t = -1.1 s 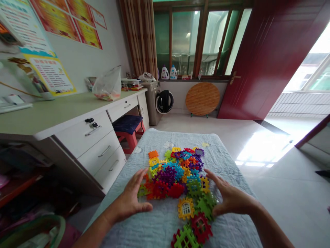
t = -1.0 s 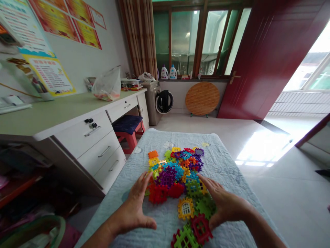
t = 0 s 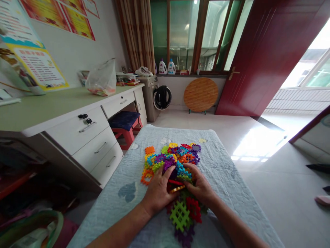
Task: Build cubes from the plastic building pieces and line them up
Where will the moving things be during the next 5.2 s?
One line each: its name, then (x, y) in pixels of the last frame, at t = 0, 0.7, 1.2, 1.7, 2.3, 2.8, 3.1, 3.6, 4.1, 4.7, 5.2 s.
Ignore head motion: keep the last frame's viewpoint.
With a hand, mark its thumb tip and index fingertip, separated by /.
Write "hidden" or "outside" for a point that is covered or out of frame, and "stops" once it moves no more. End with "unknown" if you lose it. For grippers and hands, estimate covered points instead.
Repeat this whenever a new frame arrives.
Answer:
pile of colorful plastic building pieces: (175, 175) (176, 178) (177, 176) (175, 171) (174, 178) (171, 178) (173, 183) (174, 186) (176, 186) (173, 191) (171, 185)
left hand: (180, 191)/(175, 166) (157, 163)/(156, 151) (171, 182)/(166, 156) (174, 177)/(165, 152) (153, 156)/(153, 153) (152, 158)/(153, 160) (153, 150)/(155, 149) (163, 153)/(168, 152) (169, 141)/(168, 139) (169, 169)/(173, 165) (168, 227)/(170, 183)
right hand: (187, 182)/(183, 166) (200, 164)/(202, 157) (187, 176)/(192, 155) (186, 175)/(188, 156) (191, 156)/(191, 155) (175, 161)/(175, 148) (182, 160)/(178, 157) (169, 148)/(169, 148) (190, 147)/(192, 144) (182, 173)/(176, 160) outside/(173, 194)

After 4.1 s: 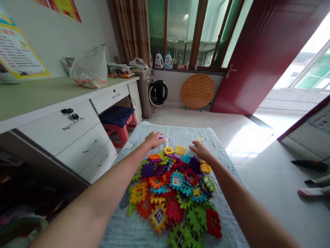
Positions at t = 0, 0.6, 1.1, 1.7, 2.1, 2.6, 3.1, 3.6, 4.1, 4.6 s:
pile of colorful plastic building pieces: (174, 187) (172, 194) (169, 186) (168, 188) (168, 185) (170, 198) (173, 198) (168, 201) (167, 204) (169, 204)
left hand: (167, 140)/(166, 137) (169, 173)/(173, 167) (168, 236)/(170, 187) (151, 167)/(150, 156) (152, 189)/(153, 184) (173, 155)/(170, 149) (175, 178)/(176, 167) (128, 199)/(129, 178) (137, 177)/(139, 165) (146, 174)/(147, 166)
right hand: (190, 147)/(191, 143) (183, 177)/(176, 162) outside/(173, 199) (189, 191)/(178, 186) (174, 233)/(163, 190) (186, 175)/(189, 156) (197, 168)/(196, 164) (182, 156)/(180, 152) (163, 149)/(162, 150) (181, 156)/(175, 150)

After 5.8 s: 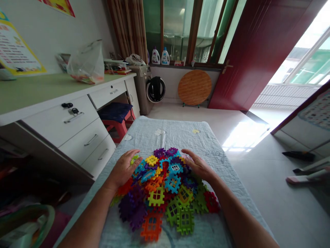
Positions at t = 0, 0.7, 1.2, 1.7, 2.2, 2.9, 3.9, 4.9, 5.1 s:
pile of colorful plastic building pieces: (166, 187) (163, 187) (163, 187) (162, 180) (161, 181) stops
left hand: (141, 157)/(141, 150) (139, 154)/(140, 148) (149, 246)/(153, 184) (157, 202)/(155, 169) (138, 151)/(137, 148) (138, 157)/(139, 155) (139, 154)/(144, 150) (148, 160)/(152, 149) (149, 165)/(151, 148)
right hand: (186, 159)/(181, 151) (186, 164)/(184, 148) (196, 218)/(195, 175) (191, 176)/(191, 159) outside/(171, 202) (189, 181)/(185, 156) (168, 165)/(163, 154) (170, 171)/(169, 152) (166, 168)/(170, 149)

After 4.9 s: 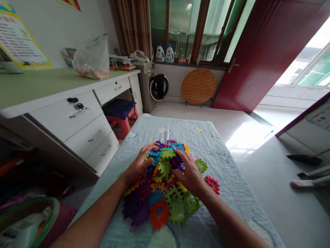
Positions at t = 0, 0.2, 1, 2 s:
right hand: (175, 170)/(174, 151) (172, 168)/(176, 147) (166, 199)/(156, 186) (179, 172)/(176, 153)

